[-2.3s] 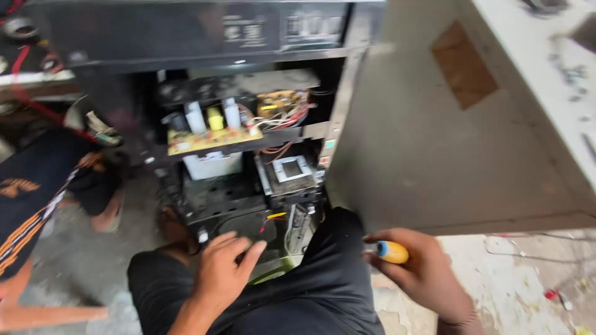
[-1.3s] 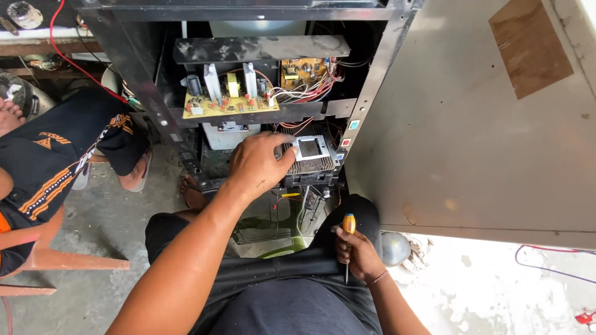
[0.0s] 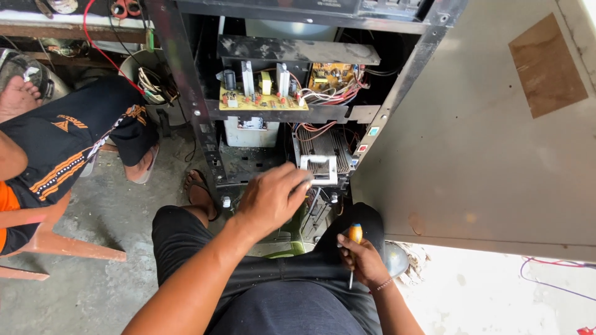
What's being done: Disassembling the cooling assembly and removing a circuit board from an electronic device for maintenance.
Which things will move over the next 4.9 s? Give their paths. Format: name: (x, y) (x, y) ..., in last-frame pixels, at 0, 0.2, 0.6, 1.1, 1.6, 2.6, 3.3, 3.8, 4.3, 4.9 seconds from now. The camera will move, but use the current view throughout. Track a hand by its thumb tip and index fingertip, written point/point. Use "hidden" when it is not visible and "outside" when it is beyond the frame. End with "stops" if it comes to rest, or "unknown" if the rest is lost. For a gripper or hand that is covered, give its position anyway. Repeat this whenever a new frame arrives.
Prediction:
yellow-handled screwdriver: (355, 238) (361, 231) (328, 250) (319, 257) (318, 252) (328, 267) outside outside (365, 183) (376, 176)
square metal bracket: (319, 169) (310, 195) (290, 233) (292, 236) (284, 235) (299, 243) outside outside hidden hidden
left hand: (307, 186)/(311, 181) (298, 212)/(300, 206) (280, 247)/(282, 239) (283, 252)/(289, 241) (275, 250)/(280, 240) (286, 259)/(288, 240) unknown
right hand: (338, 237)/(345, 248) (337, 234)/(337, 220) (307, 253)/(305, 233) (301, 256)/(300, 248) (299, 253)/(297, 234) (318, 262)/(311, 249) outside (584, 246)/outside (344, 180)/(351, 172) (353, 166)/(355, 176)

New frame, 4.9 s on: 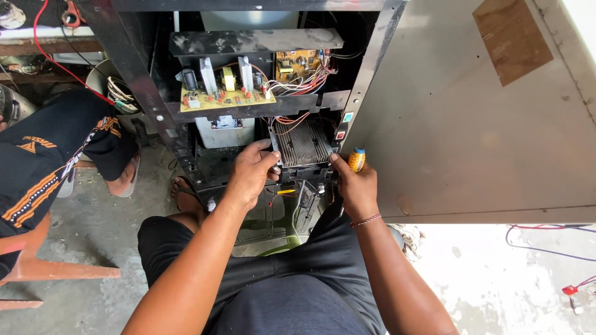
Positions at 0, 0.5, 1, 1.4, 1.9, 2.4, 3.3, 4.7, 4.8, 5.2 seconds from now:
yellow-handled screwdriver: (357, 162) (360, 172) (344, 206) (330, 214) (327, 219) (330, 207) (307, 231) (286, 262) (285, 261) (291, 255)
finned aluminium heatsink: (304, 144) (300, 155) (285, 190) (267, 201) (261, 208) (256, 209) (265, 211) (259, 201) stops
left hand: (278, 153)/(269, 142) (274, 170)/(268, 154) (259, 211)/(252, 187) (241, 223)/(232, 196) (248, 227)/(229, 206) (244, 231)/(226, 210) (253, 234)/(238, 214) (253, 231)/(246, 206) stops
right hand: (333, 154)/(336, 165) (334, 169)/(335, 173) (320, 208)/(319, 208) (304, 218)/(305, 215) (302, 226)/(303, 221) (324, 213)/(324, 196) (300, 241)/(316, 223) (279, 277)/(289, 257) (277, 275)/(288, 254) (287, 267)/(297, 250)

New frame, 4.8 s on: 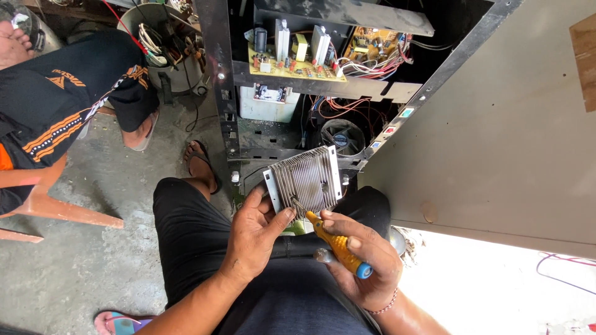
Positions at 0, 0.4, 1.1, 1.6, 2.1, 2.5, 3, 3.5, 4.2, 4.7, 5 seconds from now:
yellow-handled screwdriver: (340, 248) (349, 244) (354, 205) (338, 210) (365, 244) (371, 247) stops
finned aluminium heatsink: (304, 182) (302, 181) (307, 198) (301, 201) (317, 233) stops
left hand: (291, 210)/(285, 184) (291, 208)/(285, 184) (290, 216)/(289, 192) (280, 214)/(269, 196) (307, 240)/(286, 223) (290, 242)/(291, 230) (299, 244)/(288, 232) (302, 243)/(287, 231) (303, 249)/(286, 233) stops
right hand: (323, 260)/(352, 242) (338, 255)/(364, 240) (331, 206)/(334, 201) (318, 215)/(330, 199) (328, 250)/(347, 222) (340, 238)/(356, 227) (341, 235)/(355, 226) (337, 237)/(353, 225) (335, 241)/(353, 226) stops

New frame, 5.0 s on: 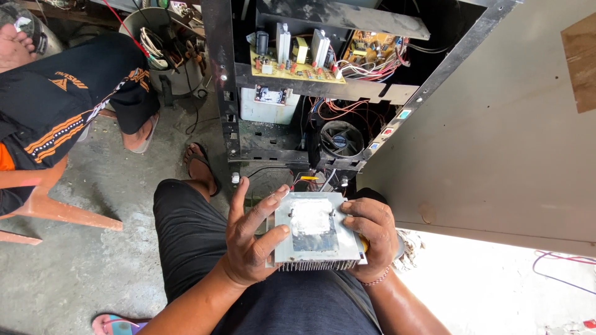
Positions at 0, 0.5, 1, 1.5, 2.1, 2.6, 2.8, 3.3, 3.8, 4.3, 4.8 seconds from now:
yellow-handled screwdriver: (365, 245) (345, 210) (345, 213) (345, 222) (352, 223) (357, 225) (356, 226) (357, 221) (359, 177) (355, 172) (358, 179)
finned aluminium heatsink: (315, 230) (304, 202) (298, 209) (290, 208) (301, 204) (306, 213) (305, 216) (296, 211) (284, 210) (277, 208) (274, 212)
left hand: (301, 248)/(284, 230) (285, 214)/(277, 182) (286, 212)/(284, 186) (273, 208)/(282, 191) (282, 210)/(282, 187) (302, 255)/(290, 177) (301, 257)/(297, 184) (299, 248)/(284, 183) (288, 244)/(270, 185) (282, 244)/(263, 185) (280, 247)/(260, 189)
right hand: (331, 239)/(348, 223) (317, 214)/(329, 199) (321, 219)/(325, 198) (319, 226)/(318, 196) (327, 225)/(327, 197) (333, 230)/(329, 203) (332, 232)/(327, 206) (338, 218)/(327, 200) (345, 176)/(351, 153) (344, 172)/(348, 152) (347, 177)/(352, 159)

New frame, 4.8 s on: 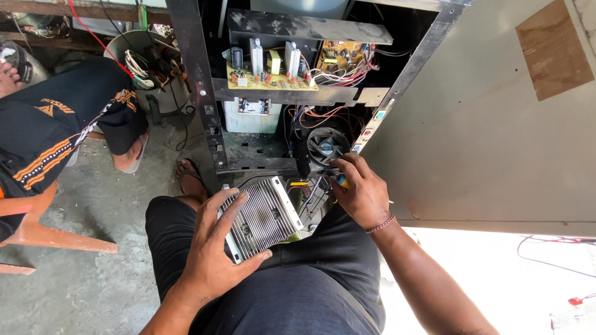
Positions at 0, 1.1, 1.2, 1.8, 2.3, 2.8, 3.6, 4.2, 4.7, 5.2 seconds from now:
yellow-handled screwdriver: (343, 181) (425, 246) (441, 252) outside outside outside outside outside outside (591, 251)
finned aluminium heatsink: (261, 219) (242, 220) (242, 220) (246, 214) (244, 212) (242, 215) (239, 215) (244, 218) (247, 218) (243, 213)
black cooling fan with housing: (327, 149) (390, 202) (401, 202) outside outside outside outside outside outside (492, 164)
left hand: (269, 253)/(245, 197) (251, 252)/(224, 199) (251, 252)/(223, 199) (252, 242)/(233, 192) (242, 228)/(228, 191) (241, 235)/(225, 195) (230, 226)/(223, 195) (251, 249)/(228, 195) (254, 246)/(233, 195) (250, 245)/(227, 192)
right hand: (332, 180)/(335, 162) (394, 235)/(417, 224) (407, 241)/(435, 227) outside outside outside outside outside outside (555, 237)/(544, 201)

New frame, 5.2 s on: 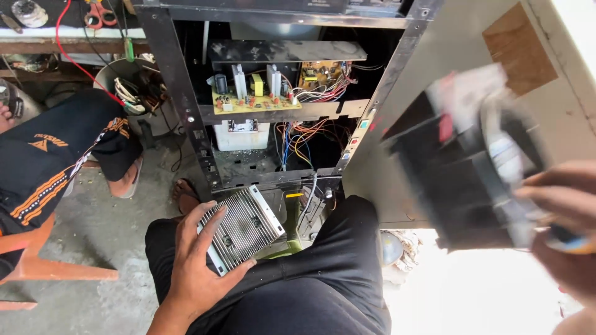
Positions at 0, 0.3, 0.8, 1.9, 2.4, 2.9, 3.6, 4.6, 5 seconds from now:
yellow-handled screwdriver: (570, 238) (384, 231) (318, 198) (316, 201) (280, 195) (258, 196) (263, 183) (300, 197) (325, 204)
finned aluminium heatsink: (240, 229) (236, 231) (230, 235) (231, 236) (207, 247) (197, 254) (205, 251) (233, 220) (268, 190)
black cooling fan with housing: (470, 163) (341, 195) (308, 168) (307, 171) (264, 168) (248, 170) (247, 159) (242, 154) (242, 154)
left hand: (250, 260)/(223, 210) (249, 263)/(221, 213) (242, 266)/(212, 216) (244, 267)/(214, 216) (223, 276)/(185, 228) (215, 284)/(174, 236) (221, 282)/(183, 235) (246, 251)/(216, 199) (268, 226)/(258, 160)
right hand: (537, 228)/(522, 194) (367, 233)/(362, 211) (322, 191)/(311, 183) (319, 197)/(311, 189) (285, 198)/(271, 181) (263, 193)/(251, 181) (268, 180)/(256, 166) (276, 200)/(280, 196) (298, 204)/(297, 197)

